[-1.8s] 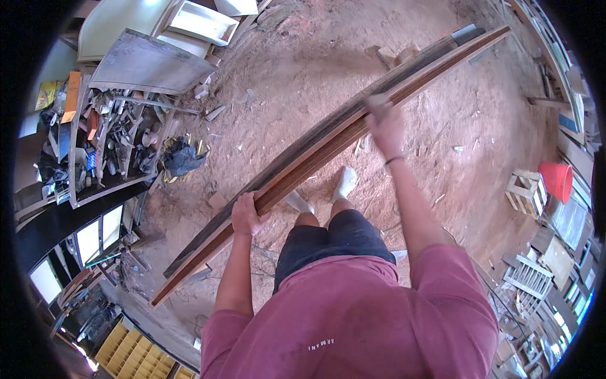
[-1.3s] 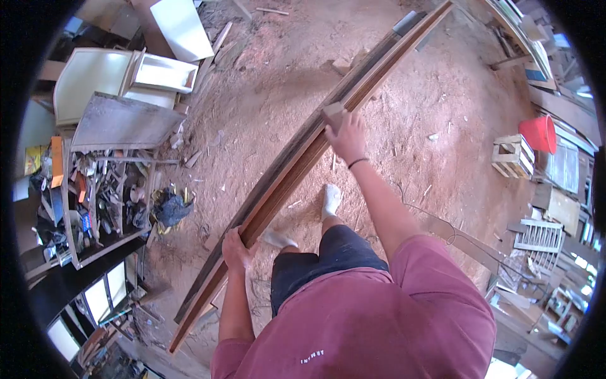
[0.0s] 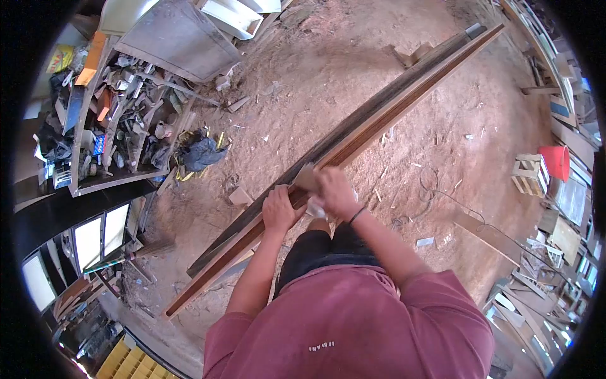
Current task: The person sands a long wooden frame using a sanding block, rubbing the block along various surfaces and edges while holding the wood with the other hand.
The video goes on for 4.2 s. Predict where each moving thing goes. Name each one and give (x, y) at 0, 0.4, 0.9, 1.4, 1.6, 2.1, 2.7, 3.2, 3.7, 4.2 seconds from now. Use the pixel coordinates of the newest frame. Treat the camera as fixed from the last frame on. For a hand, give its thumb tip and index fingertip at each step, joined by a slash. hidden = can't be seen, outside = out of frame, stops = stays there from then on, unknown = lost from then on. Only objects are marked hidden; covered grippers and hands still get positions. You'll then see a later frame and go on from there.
brown sanding block: (307, 178) (309, 183) (323, 176) (325, 174) (410, 88) (413, 96) (331, 154) (289, 186) (274, 209) (280, 198)
left hand: (304, 204)/(286, 189) (304, 205)/(286, 188) (302, 205)/(284, 188) (301, 204)/(285, 189) (302, 205)/(285, 188) (302, 204)/(286, 187) (305, 204)/(286, 187) (291, 217)/(266, 199) (284, 223)/(264, 208) (283, 223)/(264, 209)
right hand: (321, 182)/(326, 168) (316, 196)/(320, 176) (330, 189)/(333, 165) (333, 188)/(334, 167) (400, 95)/(408, 90) (407, 100)/(421, 92) (329, 169)/(339, 156) (293, 201)/(299, 178) (278, 221)/(282, 202) (288, 207)/(293, 185)

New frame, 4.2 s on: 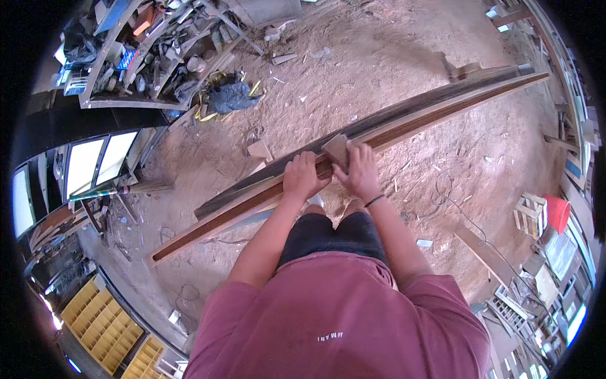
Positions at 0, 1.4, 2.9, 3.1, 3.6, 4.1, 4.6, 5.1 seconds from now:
brown sanding block: (336, 150) (363, 156) (312, 156) (357, 136) (358, 131) (326, 151) (312, 172) (290, 196)
left hand: (328, 178)/(313, 158) (326, 179)/(312, 158) (265, 208)/(242, 182) stops
right hand: (341, 161)/(355, 141) (370, 169)/(377, 151) (310, 173)/(321, 156) (345, 152)/(353, 137) (347, 146)/(354, 136) (320, 169)/(329, 153) (311, 190)/(326, 168) (294, 214)/(300, 190)

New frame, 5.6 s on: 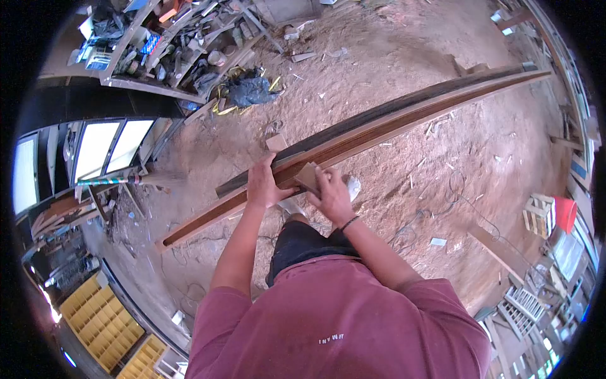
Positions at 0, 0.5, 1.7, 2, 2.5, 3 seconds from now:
brown sanding block: (309, 177) (283, 182) (333, 140) (234, 195) (241, 189) (263, 185)
left hand: (295, 189)/(273, 154) (272, 210)/(247, 173) (236, 215)/(214, 186) (236, 213)/(214, 186) (236, 215)/(211, 188) (236, 219)/(215, 191)
right hand: (315, 189)/(322, 169) (290, 191)/(301, 169) (328, 149)/(336, 140) (237, 206)/(244, 194) (244, 204)/(251, 186) (264, 197)/(273, 189)

